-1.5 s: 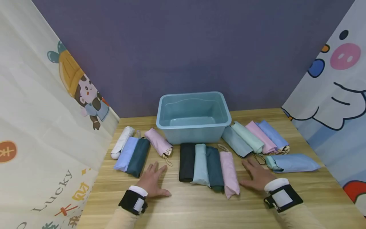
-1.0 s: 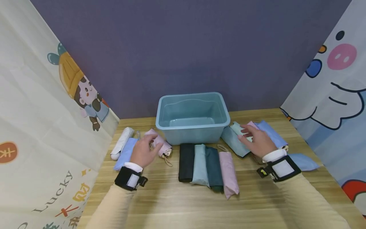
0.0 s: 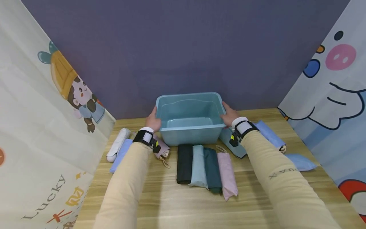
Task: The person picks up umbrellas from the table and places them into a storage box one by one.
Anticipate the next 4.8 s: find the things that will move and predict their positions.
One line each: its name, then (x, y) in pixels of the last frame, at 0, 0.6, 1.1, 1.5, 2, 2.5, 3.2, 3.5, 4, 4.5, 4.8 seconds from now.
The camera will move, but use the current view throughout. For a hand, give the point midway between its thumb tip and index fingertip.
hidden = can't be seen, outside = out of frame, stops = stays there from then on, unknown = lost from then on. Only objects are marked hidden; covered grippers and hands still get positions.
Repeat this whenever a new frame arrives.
light blue plastic storage box: (190, 120) (191, 120) (192, 123) (192, 126) (193, 130) stops
gray-blue folded umbrella: (233, 145) (233, 145) (233, 145) (233, 145) (233, 145) (233, 145) (233, 145) (233, 145) (233, 145) (233, 145) (236, 152)
left hand: (158, 112) (157, 113) (158, 116) (157, 119) (157, 123) (158, 125) (158, 124) (158, 122) (178, 143) (179, 147) (179, 147)
right hand: (225, 108) (225, 108) (228, 111) (228, 113) (230, 117) (231, 118) (231, 118) (231, 118) (244, 114) (237, 133) (235, 141)

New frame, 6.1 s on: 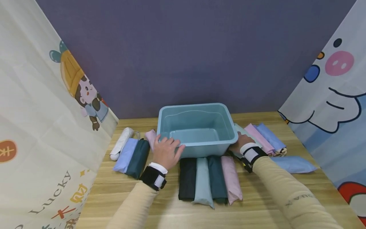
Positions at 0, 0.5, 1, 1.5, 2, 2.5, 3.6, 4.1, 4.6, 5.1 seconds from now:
gray-blue folded umbrella: (236, 152) (241, 132) (247, 121) (234, 106) (207, 100) (188, 111) (181, 131) (183, 133) stops
right hand: (236, 142) (246, 132) (250, 122) (234, 106) (208, 99) (187, 113) (181, 135) (187, 139) (190, 134) (190, 136)

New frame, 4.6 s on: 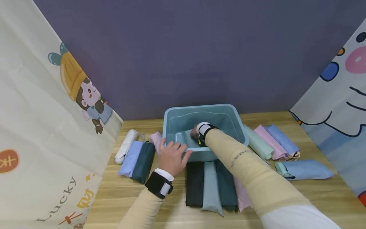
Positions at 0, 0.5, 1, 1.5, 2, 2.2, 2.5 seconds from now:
gray-blue folded umbrella: (188, 138) (187, 138) (182, 137) stops
right hand: (196, 137) (196, 139) (189, 143) (188, 145) (188, 146) (189, 144) (190, 142)

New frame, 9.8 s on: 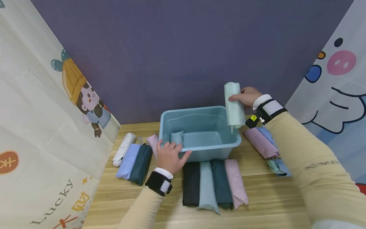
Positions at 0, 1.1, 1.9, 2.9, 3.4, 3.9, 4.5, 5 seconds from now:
mint green folded umbrella: (234, 105) (189, 125) (188, 133) (187, 137) stops
right hand: (235, 97) (190, 119) (189, 131) (188, 136) (188, 136) (188, 139) stops

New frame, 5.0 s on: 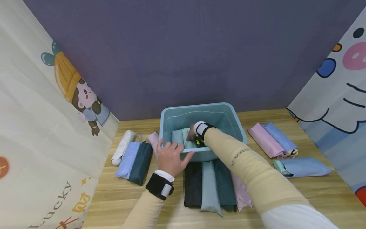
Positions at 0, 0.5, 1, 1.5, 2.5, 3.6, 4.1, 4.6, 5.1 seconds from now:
right hand: (191, 138) (190, 135) (191, 134) (191, 126) (232, 97) (263, 113) (262, 124) (262, 127) (262, 129)

